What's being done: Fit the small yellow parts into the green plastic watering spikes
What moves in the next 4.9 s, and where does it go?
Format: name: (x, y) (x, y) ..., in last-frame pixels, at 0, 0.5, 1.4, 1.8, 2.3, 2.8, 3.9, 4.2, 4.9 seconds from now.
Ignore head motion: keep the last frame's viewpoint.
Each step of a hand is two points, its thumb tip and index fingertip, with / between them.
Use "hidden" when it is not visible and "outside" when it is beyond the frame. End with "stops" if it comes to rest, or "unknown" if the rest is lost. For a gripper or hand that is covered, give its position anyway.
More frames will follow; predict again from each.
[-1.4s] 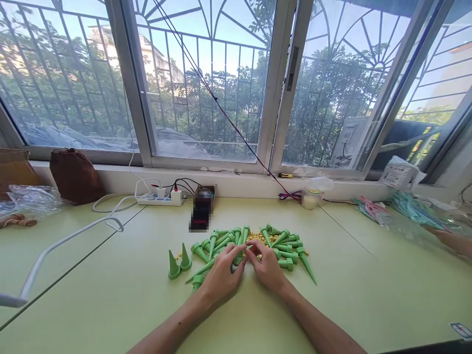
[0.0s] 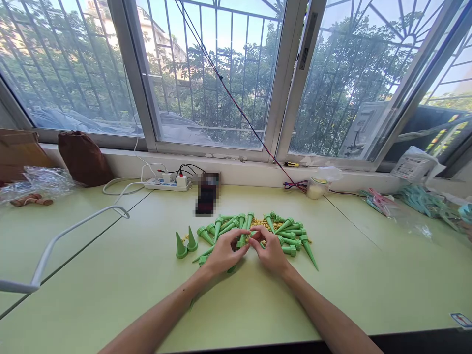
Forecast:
right hand: (250, 239)/(248, 232) (250, 239)/(248, 232) (249, 237)/(248, 240) (250, 236)/(248, 242) (249, 237)/(248, 240) (249, 237)/(248, 241) stops

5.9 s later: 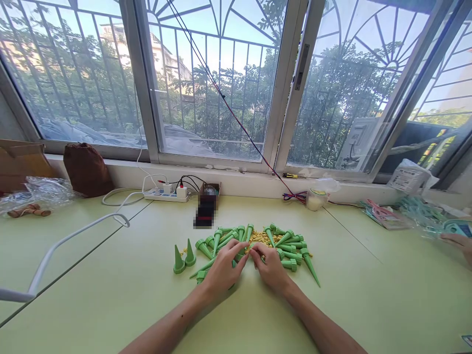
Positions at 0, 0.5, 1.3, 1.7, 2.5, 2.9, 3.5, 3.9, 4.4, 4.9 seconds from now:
green plastic watering spike: (240, 255) (239, 255) (240, 248) (236, 248) (180, 265) (180, 265) (185, 270) stops
green plastic watering spike: (200, 278) (200, 278) (200, 278) (200, 278) (200, 278) (200, 278) (200, 278) (205, 281) (255, 242) (246, 250)
small yellow plastic valve: (249, 251) (249, 251) (249, 251) (246, 252) (190, 264) stops
left hand: (247, 254)/(253, 246) (247, 254)/(253, 246) (244, 250)/(244, 234) (242, 248)/(244, 243) (191, 268)/(181, 269) (192, 266)/(183, 271) (202, 279)/(197, 279) (201, 281)/(206, 267) (250, 243)/(258, 240) (255, 250)/(252, 250)
right hand: (250, 249)/(251, 260) (250, 249)/(252, 260) (252, 245)/(255, 260) (250, 248)/(256, 262) (248, 249)/(257, 263) (248, 250)/(257, 263) (249, 250)/(257, 263) (254, 242)/(256, 256) (265, 236)/(254, 232) (257, 243)/(252, 249)

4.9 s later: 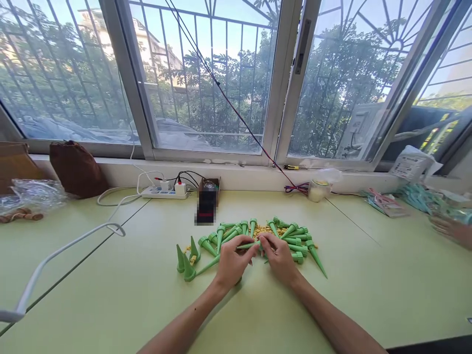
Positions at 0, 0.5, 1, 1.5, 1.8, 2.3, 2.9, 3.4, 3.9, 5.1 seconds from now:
small yellow plastic valve: hidden hidden hidden hidden hidden hidden (267, 233) (264, 229) (260, 233) (258, 238)
left hand: (259, 244)/(256, 244) (261, 244)/(258, 244) (252, 237)/(251, 239) (247, 232)/(246, 242) (248, 232)/(246, 243) (249, 233)/(245, 246) (251, 233)/(247, 247) (251, 233)/(247, 243) (251, 235)/(247, 245) (252, 234)/(250, 238)
right hand: (261, 237)/(256, 243) (258, 240)/(255, 245) (260, 237)/(256, 240) (269, 239)/(265, 235) (269, 240)/(264, 233) (270, 241)/(264, 237) (269, 240)/(263, 239) (266, 231)/(261, 232) (263, 235)/(257, 235) (261, 238)/(258, 240)

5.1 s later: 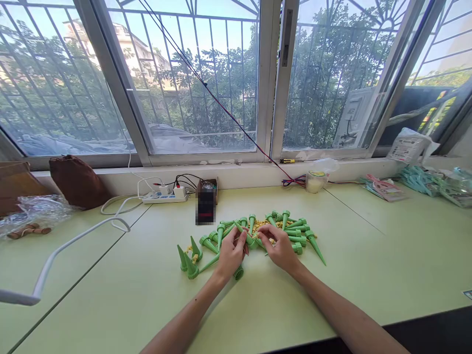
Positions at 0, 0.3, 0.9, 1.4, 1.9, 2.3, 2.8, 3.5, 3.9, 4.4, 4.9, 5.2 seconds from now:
right hand: (259, 233)/(257, 235) (259, 234)/(257, 235) (258, 235)/(255, 236) (257, 235)/(255, 238) (257, 234)/(255, 240) (257, 235)/(256, 243) (257, 235)/(256, 238) (256, 239)/(251, 236) (256, 240)/(251, 237) (255, 240)/(252, 242) (255, 241)/(255, 247) (254, 240)/(257, 249)

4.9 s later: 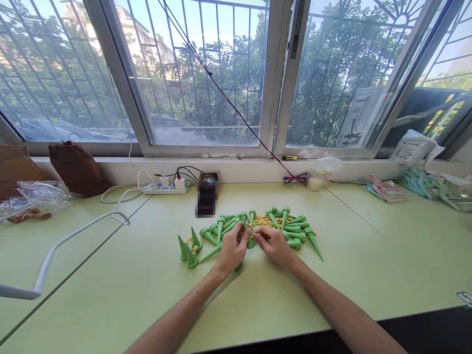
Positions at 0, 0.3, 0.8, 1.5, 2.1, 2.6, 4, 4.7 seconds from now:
right hand: (254, 235)/(254, 241) (253, 234)/(256, 243) (254, 234)/(258, 245) (254, 233)/(259, 243) (255, 232)/(256, 237) (254, 237)/(252, 231) (255, 231)/(254, 235) (256, 232)/(256, 237)

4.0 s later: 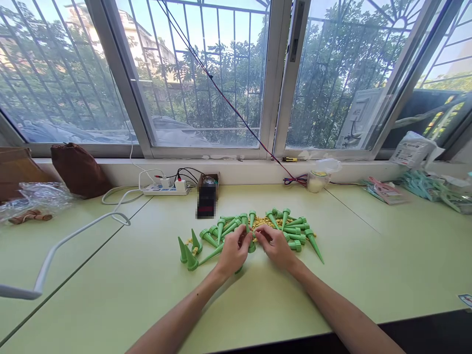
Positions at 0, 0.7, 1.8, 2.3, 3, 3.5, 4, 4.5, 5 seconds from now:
left hand: (253, 233)/(251, 239) (255, 236)/(252, 244) (251, 231)/(251, 234) (251, 232)/(251, 234) (247, 226)/(246, 232) (249, 229)/(247, 235) (254, 236)/(252, 242) (255, 238)/(258, 235) (249, 234)/(253, 230)
right hand: (255, 233)/(254, 236) (256, 233)/(256, 239) (254, 237)/(261, 247) (254, 235)/(261, 247) (253, 241)/(249, 236) (252, 238)/(250, 238) (256, 235)/(265, 247) (257, 233)/(263, 247) (258, 231)/(258, 240)

